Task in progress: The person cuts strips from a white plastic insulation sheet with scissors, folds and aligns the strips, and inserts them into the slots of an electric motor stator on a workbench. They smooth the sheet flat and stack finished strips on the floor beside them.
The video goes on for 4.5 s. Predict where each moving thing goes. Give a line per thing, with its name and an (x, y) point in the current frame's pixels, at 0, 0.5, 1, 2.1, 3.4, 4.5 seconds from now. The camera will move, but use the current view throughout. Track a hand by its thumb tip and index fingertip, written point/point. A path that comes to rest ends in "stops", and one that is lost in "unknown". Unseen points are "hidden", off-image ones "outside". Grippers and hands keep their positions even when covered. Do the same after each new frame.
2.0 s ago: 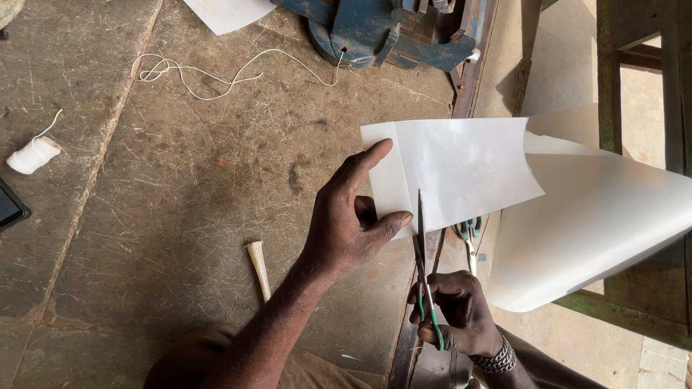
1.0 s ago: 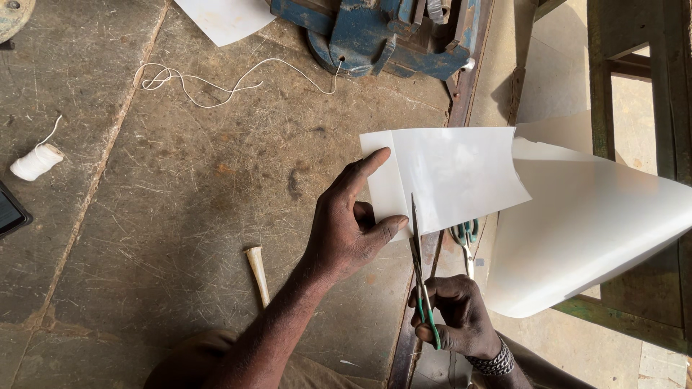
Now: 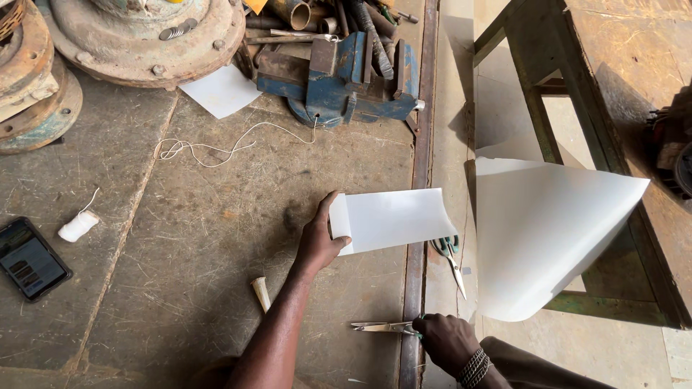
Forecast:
white plastic sheet piece: (391, 219) (351, 191) (322, 211) (275, 235) (329, 259) (347, 252)
scissors with thin green ring handles: (398, 327) outside stops
length of white string: (232, 149) (232, 149) (160, 126) (200, 257) (255, 297) (271, 283)
left hand: (351, 239)/(335, 191) (276, 174)/(249, 141) (227, 124)/(229, 114) (229, 359)/(186, 318) (238, 350)/(211, 333) (235, 281)/(228, 283)
right hand: (420, 332)/(418, 327) (322, 193)/(329, 178) (289, 214)/(294, 196) (181, 254)/(248, 205) (250, 309)/(247, 237) (268, 304)/(266, 229)

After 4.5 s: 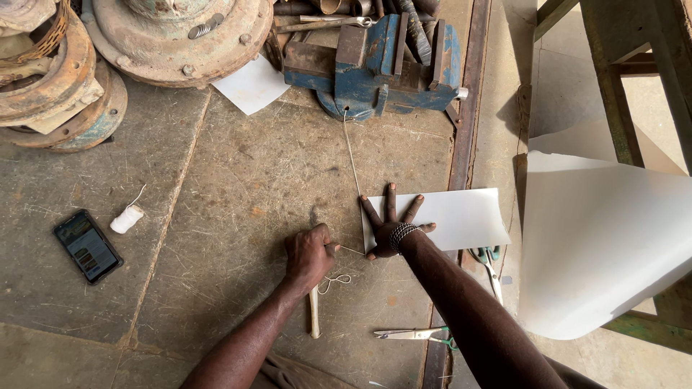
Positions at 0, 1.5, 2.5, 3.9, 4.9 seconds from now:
white plastic sheet piece: (435, 221) (428, 211) (431, 204) (428, 216) (435, 219)
length of white string: (361, 246) (234, 148) stops
pale wooden stick: (314, 308) (218, 246) (483, 132) stops
narrow white plastic strip: hidden hidden (358, 213) (313, 220) (313, 220)
left hand: (333, 242)/(329, 244) (210, 263)/(203, 242) (345, 224)/(343, 194) (373, 242)/(373, 211) (382, 246)/(385, 220)
right hand: (365, 263)/(361, 200) (356, 252)/(353, 189) (349, 253)/(372, 176) (378, 242)/(374, 207) (383, 240)/(394, 197)

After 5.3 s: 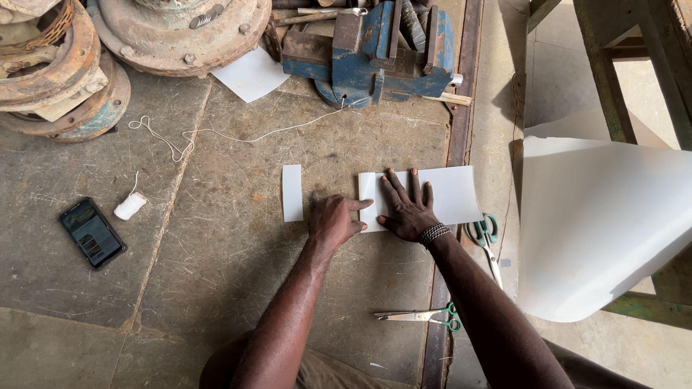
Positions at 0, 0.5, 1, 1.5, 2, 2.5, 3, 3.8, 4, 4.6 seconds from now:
left hand: (365, 227)/(369, 203) (363, 232)/(367, 206) (361, 233)/(365, 208) (363, 237)/(334, 191) (358, 232)/(320, 181) (357, 224)/(312, 175) (361, 209)/(312, 159) (365, 187)/(314, 138) (367, 178)/(316, 132) (363, 168)/(319, 120)
right hand: (375, 222)/(383, 175) (371, 233)/(380, 179) (370, 239)/(379, 181) (372, 240)/(381, 179) stops

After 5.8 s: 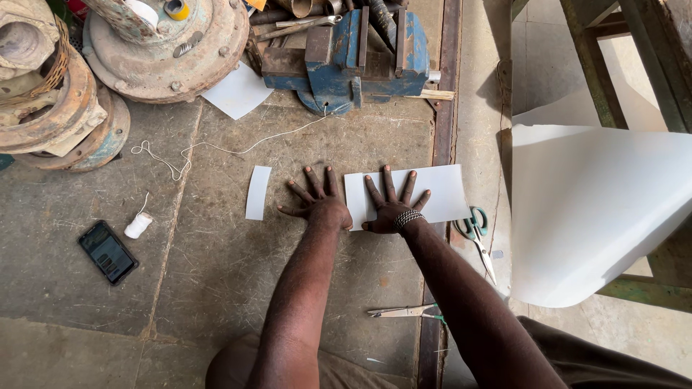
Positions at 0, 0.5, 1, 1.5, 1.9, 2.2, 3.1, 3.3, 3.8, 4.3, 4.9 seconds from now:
white plastic sheet piece: (405, 198) (407, 196) (380, 203) (375, 181) (381, 173) (390, 174) (378, 160) (386, 154) (390, 164) (401, 172) (401, 171)
scissors with thin green ring handles: (411, 311) (411, 311) (416, 312) (429, 308) (426, 308) (430, 304) (403, 269) (409, 264) stops
left hand: (350, 231)/(326, 167) (359, 212)/(349, 194) (346, 229)/(339, 203) (346, 215)/(330, 184) (347, 211)/(330, 179) (359, 208)/(340, 178) (336, 215)/(312, 171) (339, 217)/(315, 171) (346, 217)/(322, 173) (355, 223)/(335, 174) (356, 221)/(334, 173)
right hand: (360, 232)/(367, 178) (358, 228)/(367, 170) (431, 307)/(429, 298) (457, 315)/(442, 301) (457, 313)/(443, 297) (449, 300)/(435, 279) (413, 321)/(406, 299) (415, 313)/(409, 292) (414, 314)/(404, 290) (409, 310)/(401, 289) (404, 308)/(400, 281)

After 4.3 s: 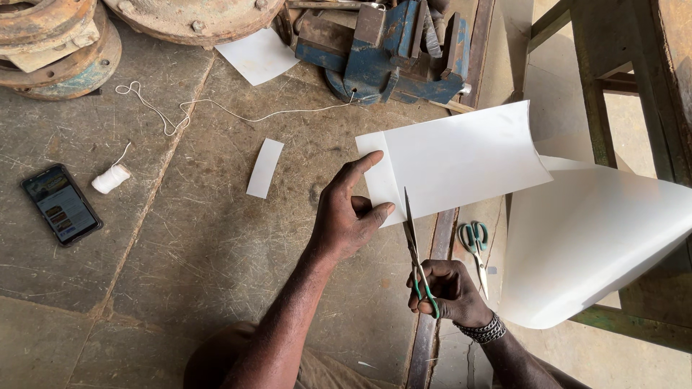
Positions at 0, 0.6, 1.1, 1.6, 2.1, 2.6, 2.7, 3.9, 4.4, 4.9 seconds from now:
white plastic sheet piece: (454, 162) (454, 161) (449, 159) (401, 198) (400, 201) (403, 195) (403, 194) (407, 199) (427, 205) (428, 198)
scissors with thin green ring handles: (416, 259) (415, 260) (410, 259) (383, 304) (369, 299) stops
length of white string: (220, 106) (220, 106) (220, 106) (220, 106) (220, 106) (220, 106) (220, 106) (387, 229) (365, 235) (371, 239)
left hand: (389, 208)/(378, 152) (391, 206)/(378, 150) (385, 204)/(373, 151) (362, 214)/(355, 168) (359, 215)/(339, 167) (316, 147)/(305, 123) (307, 128)/(299, 107) (402, 285)/(382, 237) (380, 286)/(361, 260) (385, 288)/(363, 247)
right hand: (422, 309)/(412, 287) (415, 306)/(413, 278) (410, 304)/(409, 286) (405, 315)/(399, 294) (396, 334)/(388, 316) (368, 200)/(371, 170) (369, 200)/(372, 169) (373, 207)/(375, 185) (365, 205)/(412, 175) (364, 216)/(369, 183)

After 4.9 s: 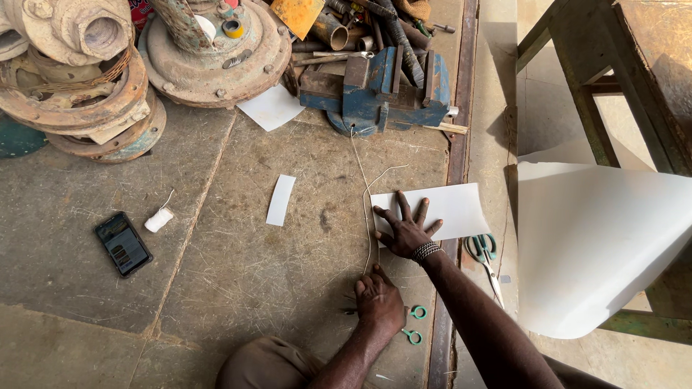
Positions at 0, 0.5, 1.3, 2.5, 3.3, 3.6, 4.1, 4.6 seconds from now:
white plastic sheet piece: (429, 215) (429, 214) (432, 212) (432, 210) (428, 213) (413, 216) (402, 221) (402, 220)
length of white string: (378, 259) (380, 257) (349, 244) (271, 153) stops
left hand: (399, 307)/(373, 267) (406, 310)/(373, 265) (345, 246)/(334, 247) (391, 251)/(381, 209) (377, 232)/(356, 204) (372, 226)/(359, 208) (353, 226)/(349, 213) (317, 258)/(277, 232)
right hand: (371, 237)/(373, 207) (374, 240)/(372, 201) (380, 249)/(373, 194) (381, 250)/(375, 201) (380, 246)/(388, 191) (376, 248)/(375, 208) (375, 243)/(371, 212) (374, 243)/(369, 213)

